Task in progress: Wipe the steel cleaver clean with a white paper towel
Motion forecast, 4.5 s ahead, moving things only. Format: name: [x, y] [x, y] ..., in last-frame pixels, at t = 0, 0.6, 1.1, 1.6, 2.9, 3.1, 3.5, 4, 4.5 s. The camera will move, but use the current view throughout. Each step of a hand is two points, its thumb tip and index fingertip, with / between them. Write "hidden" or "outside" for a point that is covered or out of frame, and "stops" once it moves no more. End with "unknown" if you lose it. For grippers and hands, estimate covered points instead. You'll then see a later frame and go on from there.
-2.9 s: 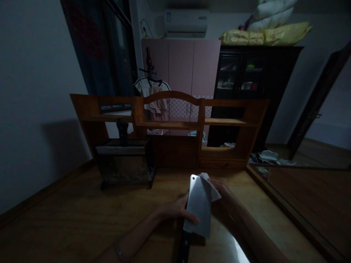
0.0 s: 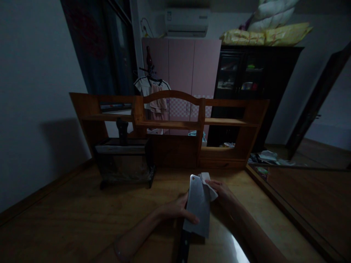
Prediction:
steel cleaver with black handle: [196, 211] [196, 211] [196, 211] [197, 212] [193, 198] stops
white paper towel: [210, 187] [209, 187] [209, 186] [210, 185] [216, 182] [217, 182] [213, 181] [217, 181] [220, 175]
left hand: [198, 226]/[203, 198] [198, 225]/[203, 197] [198, 226]/[203, 197] [198, 226]/[203, 196] [196, 206]/[196, 187] stops

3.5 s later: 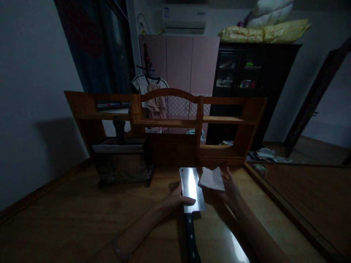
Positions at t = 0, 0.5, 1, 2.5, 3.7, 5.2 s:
white paper towel: [212, 179] [216, 178] [218, 173] [212, 179] [216, 179] hidden
right hand: [224, 167]/[214, 166] [219, 175]/[215, 173] [223, 170]/[219, 170] [211, 175]/[210, 174] [218, 174]/[215, 174] unknown

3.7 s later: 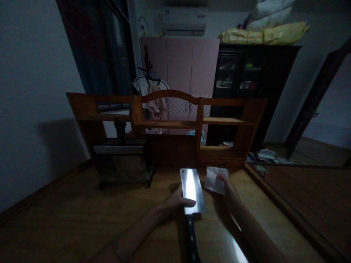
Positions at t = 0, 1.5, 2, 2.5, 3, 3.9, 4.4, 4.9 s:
white paper towel: [216, 180] hidden hidden [215, 181] [210, 168] [189, 182] [191, 182] [189, 185]

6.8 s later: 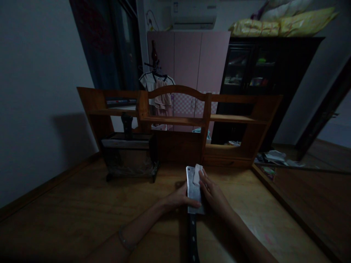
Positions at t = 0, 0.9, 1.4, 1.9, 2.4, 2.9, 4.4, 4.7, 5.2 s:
steel cleaver with black handle: [195, 197] [198, 202] [199, 208] [199, 206] [198, 205] [197, 200] [196, 198] [195, 201] [196, 202]
white paper towel: [198, 176] [211, 179] [210, 181] [210, 180] [209, 179] hidden [198, 178] [201, 179] [206, 181]
left hand: [200, 207]/[200, 182] [201, 214]/[203, 187] [201, 221]/[205, 191] [200, 219]/[205, 190] [201, 218]/[205, 188] [200, 210]/[201, 186] [200, 208]/[201, 182] [199, 211]/[202, 188] [199, 212]/[202, 190]
right hand: [201, 183]/[199, 171] [215, 172]/[206, 173] [215, 173]/[206, 178] unknown

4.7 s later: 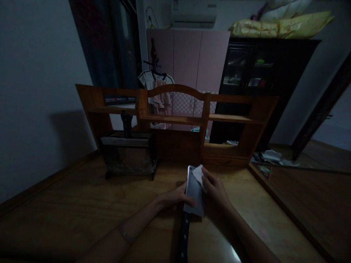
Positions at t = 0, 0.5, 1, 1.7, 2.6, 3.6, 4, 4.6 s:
white paper towel: [199, 176] [204, 178] [203, 178] [205, 178] [205, 177] [206, 181] stops
right hand: [203, 177]/[203, 168] [209, 172]/[207, 169] [208, 173]/[204, 176] [209, 173]/[205, 174] [208, 173]/[205, 174] [207, 173]/[203, 177] stops

